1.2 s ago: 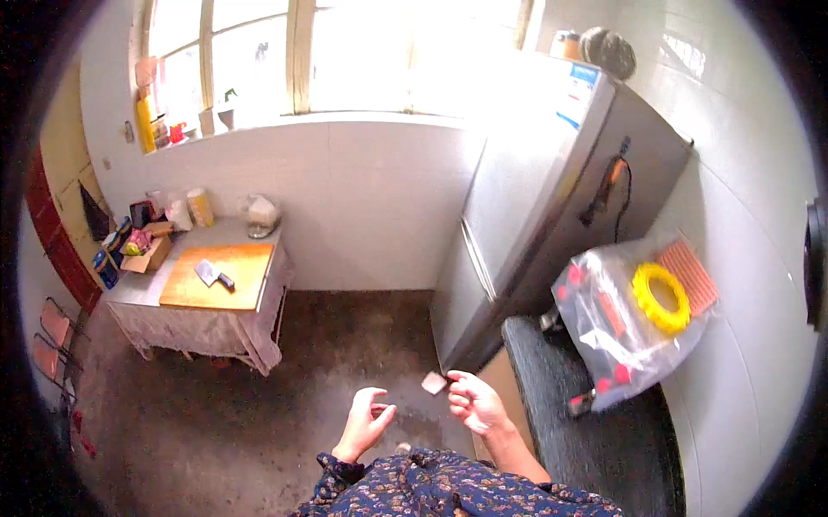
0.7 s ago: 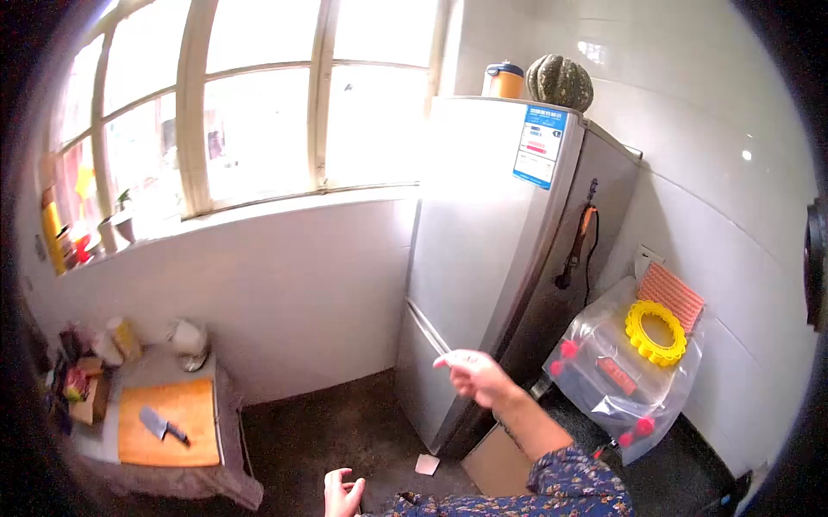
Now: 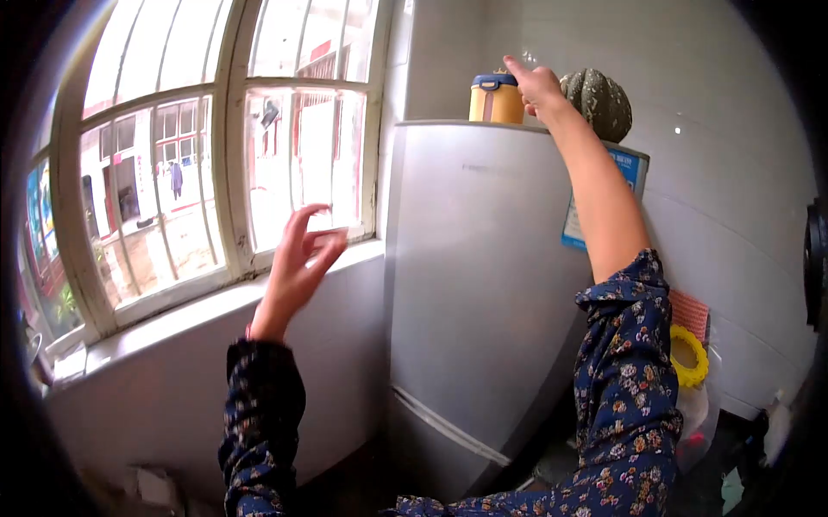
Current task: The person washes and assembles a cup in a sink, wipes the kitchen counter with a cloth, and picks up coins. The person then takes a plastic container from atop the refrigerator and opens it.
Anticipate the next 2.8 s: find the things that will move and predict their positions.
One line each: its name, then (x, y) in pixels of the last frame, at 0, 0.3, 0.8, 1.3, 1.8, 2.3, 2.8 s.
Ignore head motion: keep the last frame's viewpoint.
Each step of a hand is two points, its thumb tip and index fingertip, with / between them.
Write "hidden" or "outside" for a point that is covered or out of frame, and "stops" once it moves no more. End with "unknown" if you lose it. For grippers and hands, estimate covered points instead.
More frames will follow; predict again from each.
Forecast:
yellow plastic container with blue lid: (497, 101) (497, 101) (492, 86) (445, 218) (473, 350) (493, 492) (467, 505)
left hand: (345, 245)/(332, 208) (457, 89)/(431, 77) (477, 85)/(473, 74) (404, 200)/(413, 170) (439, 352)/(443, 285) outside/(461, 439) outside/(463, 458)
right hand: (502, 58)/(515, 84) (507, 53)/(523, 82) (488, 67)/(509, 88) (421, 199)/(422, 170) (473, 345)/(468, 313) (573, 423)/(578, 411) outside/(459, 516)

